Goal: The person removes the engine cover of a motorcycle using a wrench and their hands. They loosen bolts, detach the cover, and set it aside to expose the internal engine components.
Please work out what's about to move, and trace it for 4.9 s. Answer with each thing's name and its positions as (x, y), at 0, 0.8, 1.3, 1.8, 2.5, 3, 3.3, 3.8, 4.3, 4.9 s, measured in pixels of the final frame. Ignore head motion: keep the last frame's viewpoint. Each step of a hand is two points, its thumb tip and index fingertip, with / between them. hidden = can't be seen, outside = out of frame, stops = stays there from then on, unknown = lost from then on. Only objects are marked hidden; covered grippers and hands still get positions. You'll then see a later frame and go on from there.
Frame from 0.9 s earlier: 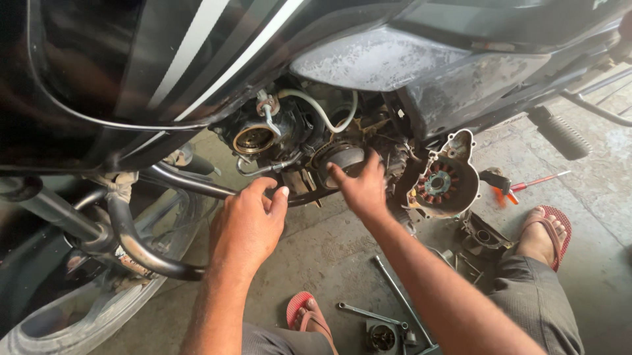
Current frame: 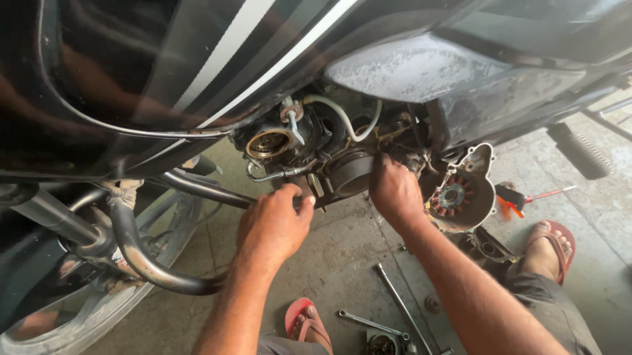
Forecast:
left hand: (310, 197)/(298, 192) (286, 174)/(278, 179) (280, 164)/(266, 145) (256, 150)/(226, 133) (258, 141)/(247, 139) (258, 144)/(247, 144) stops
right hand: (377, 169)/(380, 159) (379, 169)/(383, 163) (383, 166)/(384, 159) (377, 170)/(379, 160) (376, 167)/(382, 168) (357, 189)/(352, 156) (336, 219)/(330, 207) (351, 180)/(375, 169) (344, 180)/(384, 166) (338, 183)/(389, 163)

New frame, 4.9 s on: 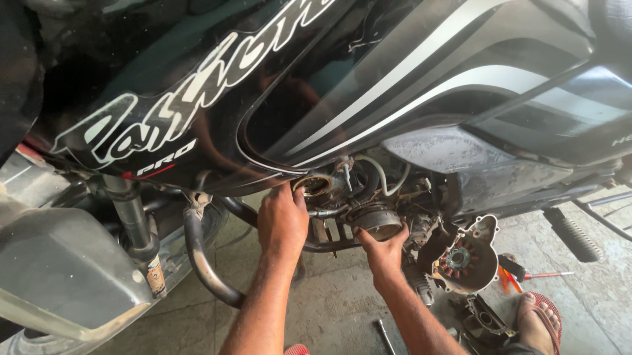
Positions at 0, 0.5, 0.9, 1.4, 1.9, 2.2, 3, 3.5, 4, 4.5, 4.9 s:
right hand: (358, 230)/(403, 220) (364, 225)/(393, 221) (364, 222)/(394, 215) (367, 217)/(391, 216) (351, 231)/(403, 209) (355, 237)/(383, 206) (353, 228)/(404, 213) (351, 240)/(389, 206) (353, 224)/(406, 208) (356, 223)/(401, 208) (351, 228)/(396, 206)

